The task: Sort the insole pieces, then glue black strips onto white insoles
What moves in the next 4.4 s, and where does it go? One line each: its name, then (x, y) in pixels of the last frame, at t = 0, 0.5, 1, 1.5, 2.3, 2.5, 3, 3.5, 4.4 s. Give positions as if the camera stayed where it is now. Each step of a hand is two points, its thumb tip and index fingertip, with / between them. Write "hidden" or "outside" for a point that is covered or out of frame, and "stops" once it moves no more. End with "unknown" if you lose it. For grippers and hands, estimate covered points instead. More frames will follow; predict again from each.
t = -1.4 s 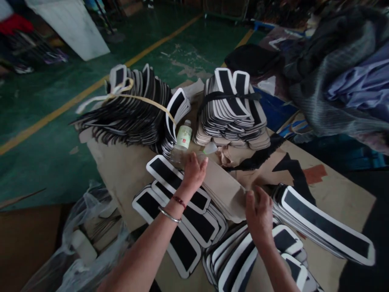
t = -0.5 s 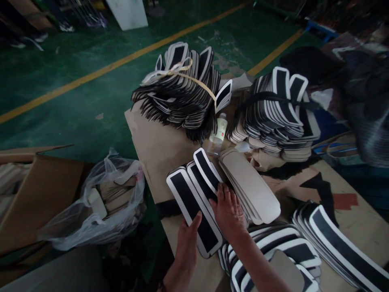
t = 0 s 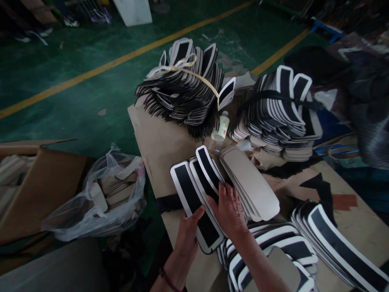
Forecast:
stack of black-striped insoles with beige backs: (196, 207) (183, 217) (179, 237) (177, 230) (170, 229) (174, 231) (181, 216) (185, 213) (185, 211)
left hand: (204, 206)/(202, 201) (194, 215)/(186, 213) (191, 236)/(185, 229) (184, 247)/(181, 222) (166, 230)/(168, 234) (170, 224)/(174, 229) (174, 208)/(174, 198) stops
right hand: (208, 195)/(219, 183) (198, 212)/(198, 205) (183, 227)/(196, 201) (187, 228)/(197, 208) (174, 238)/(184, 216) (178, 226)/(186, 208) unknown

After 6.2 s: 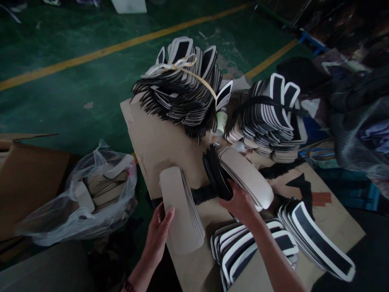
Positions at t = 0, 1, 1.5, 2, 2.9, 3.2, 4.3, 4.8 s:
stack of black-striped insoles with beige backs: (181, 210) (181, 209) (186, 207) (188, 205) (187, 206) (189, 203) stops
stack of black-striped insoles with beige backs: (219, 177) (211, 197) (210, 195) (211, 191) stops
stack of beige insole pieces: (246, 176) (246, 176) (246, 176) (247, 176) (237, 181) stops
loose bunch of black-striped white insoles: (281, 251) (281, 251) (281, 251) (281, 251) (281, 251) (281, 251) outside outside
black-striped insole with beige back: (262, 266) (262, 266) (262, 266) (262, 266) (262, 266) (262, 266) outside hidden
left hand: (173, 208)/(170, 200) (172, 208)/(169, 199) (178, 206)/(174, 197) (188, 206)/(178, 194) (176, 207)/(177, 199) (179, 210)/(171, 198) outside/(246, 281) outside/(265, 266)
right hand: (224, 196)/(228, 178) (216, 204)/(212, 192) (211, 197)/(214, 186) (252, 176)/(257, 170) unknown

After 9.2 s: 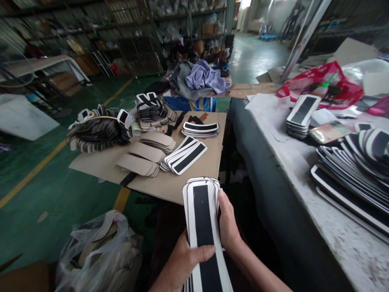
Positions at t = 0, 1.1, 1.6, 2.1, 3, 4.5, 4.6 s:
loose bunch of black-striped white insoles: (205, 234) hidden hidden (171, 176) (191, 247) (162, 218) (161, 219)
thin bunch of black-striped white insoles: (189, 157) (188, 157) (197, 161) (209, 165) (194, 236) hidden hidden
right hand: (218, 191)/(210, 188) (188, 157)/(182, 148) unknown

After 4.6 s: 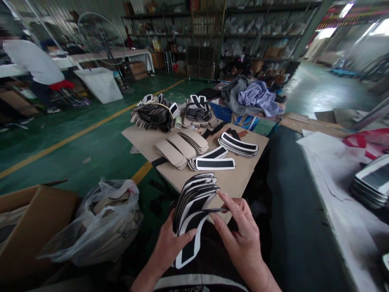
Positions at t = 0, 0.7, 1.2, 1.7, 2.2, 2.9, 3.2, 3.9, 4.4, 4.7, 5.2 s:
loose bunch of black-striped white insoles: (193, 213) (193, 214) (191, 210) (191, 210) (192, 208) (199, 210) (202, 210) (210, 212) (212, 216) (210, 215) (207, 216)
left hand: (194, 227)/(185, 209) (183, 228)/(181, 208) (182, 224)/(176, 207) (180, 224)/(175, 208) (184, 222)/(178, 209) (190, 222)/(181, 207) (192, 224)/(185, 212) (197, 224)/(191, 216) (198, 224)/(193, 217) (199, 225)/(193, 211) (197, 226)/(191, 208)
right hand: (217, 212)/(219, 194) (216, 232)/(220, 206) (214, 221)/(217, 213) (211, 219)/(220, 203) (213, 219)/(219, 192) (220, 218)/(228, 213) (222, 223)/(234, 213) (235, 223)/(246, 202) (236, 227)/(246, 217) (232, 224)/(246, 206) (226, 225)/(234, 208)

